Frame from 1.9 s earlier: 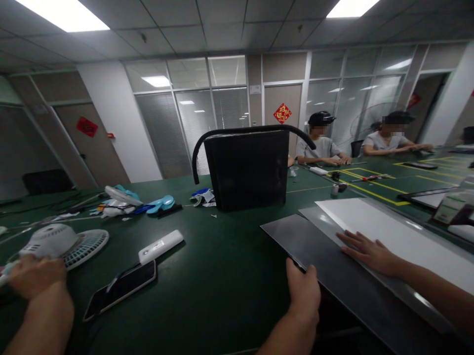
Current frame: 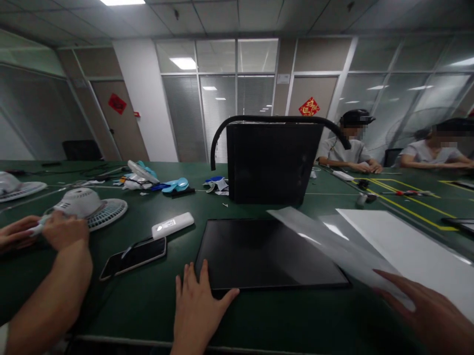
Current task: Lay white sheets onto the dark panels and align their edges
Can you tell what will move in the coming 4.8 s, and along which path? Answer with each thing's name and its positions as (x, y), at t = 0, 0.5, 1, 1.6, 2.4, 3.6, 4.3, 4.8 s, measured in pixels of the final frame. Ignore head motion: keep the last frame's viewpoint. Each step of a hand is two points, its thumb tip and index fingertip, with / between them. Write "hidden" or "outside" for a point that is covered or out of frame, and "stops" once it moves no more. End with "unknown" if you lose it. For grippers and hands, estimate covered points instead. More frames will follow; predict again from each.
translucent film sheet: (337, 251) (270, 250) (271, 248) (272, 245) (269, 245) stops
left hand: (230, 287)/(201, 263) (221, 278)/(205, 250) (222, 277)/(206, 254) (218, 279)/(206, 258) stops
right hand: (375, 299)/(366, 270) (305, 278)/(295, 255) (322, 286)/(323, 260) (325, 289)/(325, 266) stops

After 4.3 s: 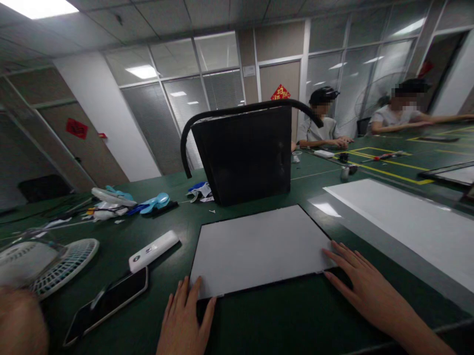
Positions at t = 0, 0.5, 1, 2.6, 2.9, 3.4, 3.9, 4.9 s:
translucent film sheet: (378, 243) (378, 243) (378, 243) (333, 226) (265, 248) (261, 248) stops
left hand: (209, 299)/(198, 281) (209, 300)/(198, 281) (209, 299)/(198, 281) (208, 298)/(197, 280) (207, 297)/(187, 276) (208, 298)/(199, 281) stops
right hand: (327, 277)/(323, 252) (327, 278)/(323, 252) (327, 278)/(323, 253) (387, 281)/(357, 260) (346, 272)/(322, 266) (333, 270)/(321, 264) stops

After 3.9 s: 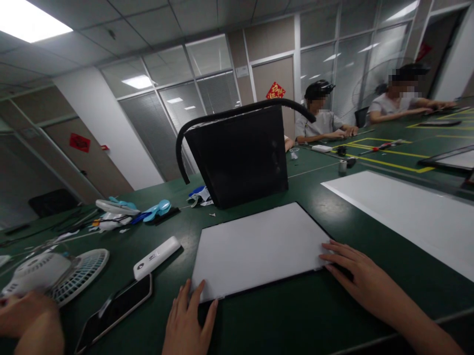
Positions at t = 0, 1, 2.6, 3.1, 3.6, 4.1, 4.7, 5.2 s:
translucent film sheet: (389, 224) (389, 224) (389, 224) (389, 229) (388, 235) (257, 255) (266, 261) (261, 261)
left hand: (209, 301)/(201, 284) (208, 301)/(201, 284) (210, 303)/(202, 286) (209, 302)/(201, 286) (209, 302)/(201, 285) (209, 299)/(187, 279) (205, 309)/(197, 282) (213, 311)/(209, 283)

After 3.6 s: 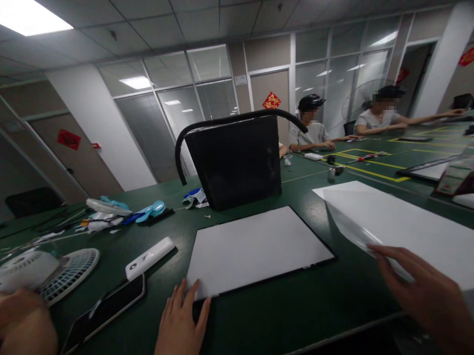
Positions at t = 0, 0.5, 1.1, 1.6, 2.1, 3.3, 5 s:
translucent film sheet: (363, 232) (251, 251) (259, 258) (255, 257) (253, 251) (254, 248) (248, 250)
left hand: (203, 300)/(195, 285) (204, 297)/(182, 278) (199, 307)/(191, 281) (207, 309)/(204, 281) (210, 308)/(214, 301) (205, 299)/(206, 290) (203, 301)/(203, 288)
right hand: (373, 263)/(359, 244) (325, 283)/(316, 282) (339, 256)/(339, 257) (334, 256)/(330, 249) (334, 252)/(335, 247) (325, 265)/(320, 251) unknown

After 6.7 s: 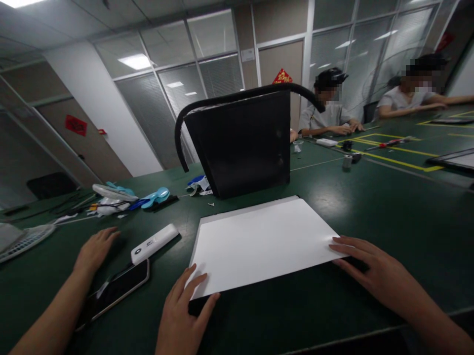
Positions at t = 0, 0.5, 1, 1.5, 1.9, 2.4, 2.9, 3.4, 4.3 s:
left hand: (211, 292)/(206, 277) (205, 285)/(203, 277) (206, 286)/(204, 278) (207, 287)/(203, 276) (207, 289)/(203, 278) (207, 288)/(204, 276) (206, 288)/(204, 277) (205, 288)/(202, 276) (200, 284)/(194, 274)
right hand: (339, 262)/(329, 246) (337, 262)/(326, 244) (340, 260)/(323, 245) (337, 261)/(321, 247) (333, 263)/(319, 245) (333, 263)/(320, 245) (334, 263)/(321, 246) (335, 262)/(324, 243) (341, 254)/(340, 235)

